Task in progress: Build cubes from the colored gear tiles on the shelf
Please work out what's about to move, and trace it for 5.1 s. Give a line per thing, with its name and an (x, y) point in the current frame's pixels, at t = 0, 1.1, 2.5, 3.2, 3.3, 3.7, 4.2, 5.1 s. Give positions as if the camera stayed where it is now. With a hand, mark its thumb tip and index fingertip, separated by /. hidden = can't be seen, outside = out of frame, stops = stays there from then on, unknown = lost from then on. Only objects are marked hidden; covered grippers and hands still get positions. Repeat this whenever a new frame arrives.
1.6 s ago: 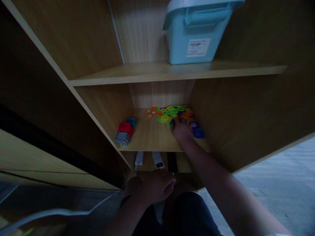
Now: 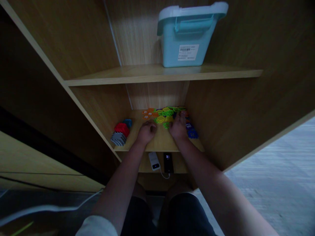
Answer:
orange gear tile with white sticker: (146, 117) (146, 117) (152, 127) (155, 129) stops
plain orange gear tile: (155, 115) (155, 115) (155, 115) (155, 115) (155, 115) (155, 115) (152, 121) (154, 121)
left hand: (154, 128)/(156, 128) (154, 127)/(151, 122) (157, 129)/(153, 128) (151, 126)/(153, 126) (151, 125)/(153, 124) (151, 121)/(150, 116) (149, 126)/(150, 126) (148, 126)/(149, 126)
right hand: (171, 123)/(177, 114) (163, 126)/(163, 124) (161, 128)/(159, 127) (158, 132)/(158, 132) (158, 132)/(158, 132) (158, 131)/(159, 132) (158, 131)/(159, 132) (157, 133)/(156, 129)

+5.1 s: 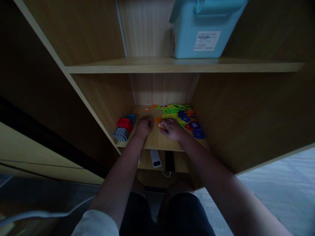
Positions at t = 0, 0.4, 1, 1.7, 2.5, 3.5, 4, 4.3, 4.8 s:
orange gear tile with white sticker: hidden (152, 120) (158, 122) (159, 125) stops
orange gear tile with white sticker: (146, 109) (146, 109) (146, 109) (146, 109) (146, 109) (146, 109) (147, 109) (149, 113) (153, 121)
left hand: (151, 123)/(153, 123) (153, 120)/(153, 119) (160, 126)/(159, 123) (150, 121)/(153, 120) (152, 123)/(155, 123) (149, 121)/(149, 118) (152, 117)/(151, 111) (151, 121)/(152, 121) (149, 125)/(153, 121)

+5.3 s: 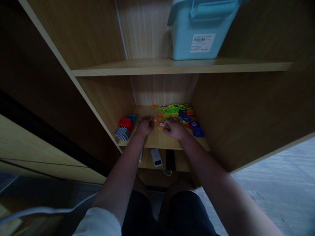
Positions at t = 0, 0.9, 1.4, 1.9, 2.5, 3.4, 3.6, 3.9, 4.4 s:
orange gear tile with white sticker: (155, 121) (162, 121) (161, 124) stops
orange gear tile with white sticker: hidden hidden hidden hidden (189, 113) hidden hidden hidden (159, 119)
left hand: (153, 123)/(154, 121) (158, 124)/(161, 119) (154, 127)/(157, 120) (156, 128)/(158, 122) (156, 129)/(159, 123) (155, 127)/(158, 123) (156, 127)/(158, 123) (155, 125)/(157, 122) (157, 122)/(159, 119)
right hand: (164, 129)/(165, 127) (165, 125)/(165, 122) (164, 127)/(165, 124) (164, 128)/(165, 125) (164, 128)/(165, 125) (181, 112)/(185, 110) (180, 114)/(185, 110) (179, 114)/(180, 109) (162, 125)/(158, 122)

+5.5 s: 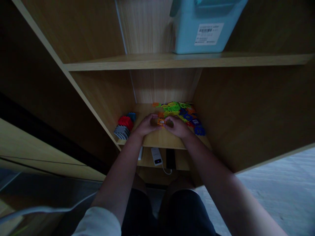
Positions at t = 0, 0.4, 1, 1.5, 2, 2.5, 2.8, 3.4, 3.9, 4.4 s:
orange gear tile with white sticker: hidden hidden hidden hidden hidden hidden hidden (164, 111) (161, 117) (161, 118)
left hand: (161, 128)/(158, 118) (161, 128)/(159, 119) (161, 128)/(160, 119) (162, 127)/(159, 120) (162, 124)/(159, 120) (161, 123)/(159, 119) (161, 122)/(159, 119) (158, 119)/(156, 111) (157, 119)/(158, 117) (158, 120)/(159, 118)
right hand: (165, 125)/(165, 123) (165, 126)/(165, 123) (164, 126)/(164, 123) (181, 111)/(182, 111) (183, 113)/(186, 110) (183, 114)/(187, 110) (182, 114)/(186, 110) (170, 118)/(165, 113) (165, 121)/(165, 119) (164, 122)/(165, 120)

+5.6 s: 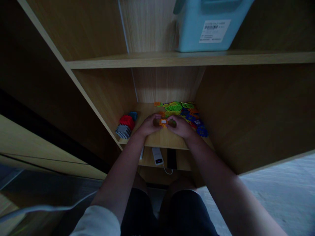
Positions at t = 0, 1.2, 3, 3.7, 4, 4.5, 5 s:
orange gear tile with white sticker: hidden hidden hidden (185, 102) (189, 95) (173, 110) (157, 111)
left hand: (163, 127)/(161, 118) (160, 120)/(160, 119) (159, 121)/(160, 120) (160, 121)/(161, 120) (160, 121)/(160, 120) (160, 118)/(160, 114) (156, 113)/(156, 115)
right hand: (167, 125)/(167, 122) (182, 108)/(183, 110) (179, 111)/(182, 109) (186, 103)/(185, 103) (191, 98)/(189, 96) (177, 110)/(175, 109) (169, 114)/(169, 111)

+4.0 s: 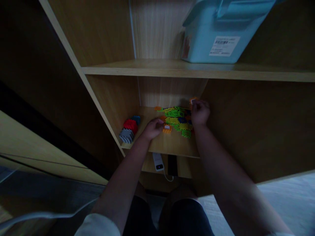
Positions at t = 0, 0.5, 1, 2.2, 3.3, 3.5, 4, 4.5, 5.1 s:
orange gear tile with white sticker: (193, 102) (177, 116) (162, 116) (165, 121) (167, 126) (167, 126) (167, 126) (167, 126) hidden
plain orange gear tile: hidden hidden hidden (191, 124) (191, 124) (191, 124) (191, 120) (191, 117) (172, 127)
left hand: (163, 126)/(164, 125) (164, 123)/(164, 119) (160, 118)/(160, 120) (163, 119)/(164, 122) (167, 132)/(166, 122) (167, 132)/(166, 122) (166, 130)/(165, 121) (164, 127)/(164, 121) (168, 127)/(171, 123)
right hand: (195, 105)/(192, 102) (181, 117)/(179, 115) (173, 120)/(173, 117) (166, 127)/(166, 122) (170, 130)/(170, 125) (170, 129)/(170, 125) (185, 123)/(187, 119) (193, 119)/(191, 117) (174, 124)/(175, 123)

